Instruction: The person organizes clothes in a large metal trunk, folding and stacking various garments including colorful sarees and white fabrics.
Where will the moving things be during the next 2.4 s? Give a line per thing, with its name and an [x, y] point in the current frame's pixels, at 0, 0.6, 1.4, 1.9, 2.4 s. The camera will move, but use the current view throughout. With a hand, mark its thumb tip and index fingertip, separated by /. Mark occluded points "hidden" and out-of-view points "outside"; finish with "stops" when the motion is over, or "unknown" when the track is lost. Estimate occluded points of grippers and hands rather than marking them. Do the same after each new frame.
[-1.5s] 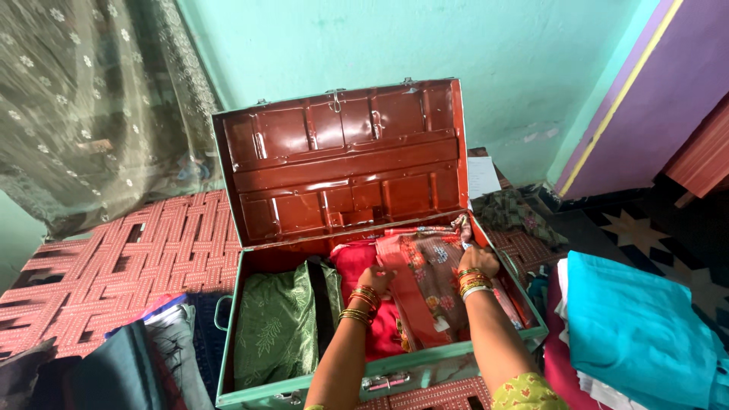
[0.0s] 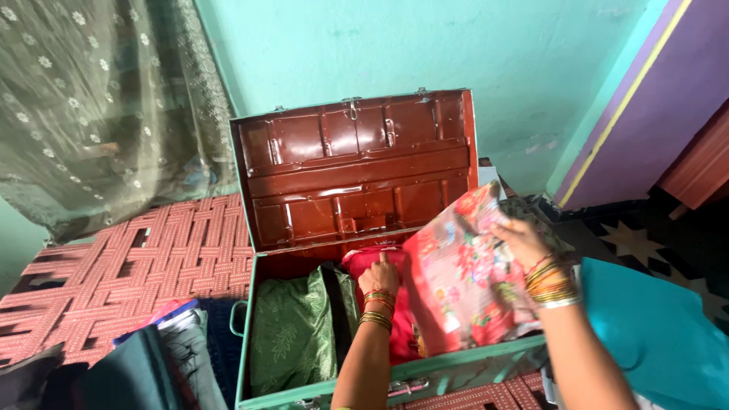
pink floral folded saree: [467, 279] [484, 261] [409, 290] [406, 292] [402, 294]
left hand: [397, 266]/[381, 260] [389, 244]/[386, 252] [359, 262]/[351, 257] [362, 263]/[352, 266] [362, 264]/[351, 267]
right hand: [496, 227]/[489, 225] [464, 203]/[463, 197] [436, 245]/[442, 251] [434, 264]/[440, 262] [434, 252]/[439, 247]

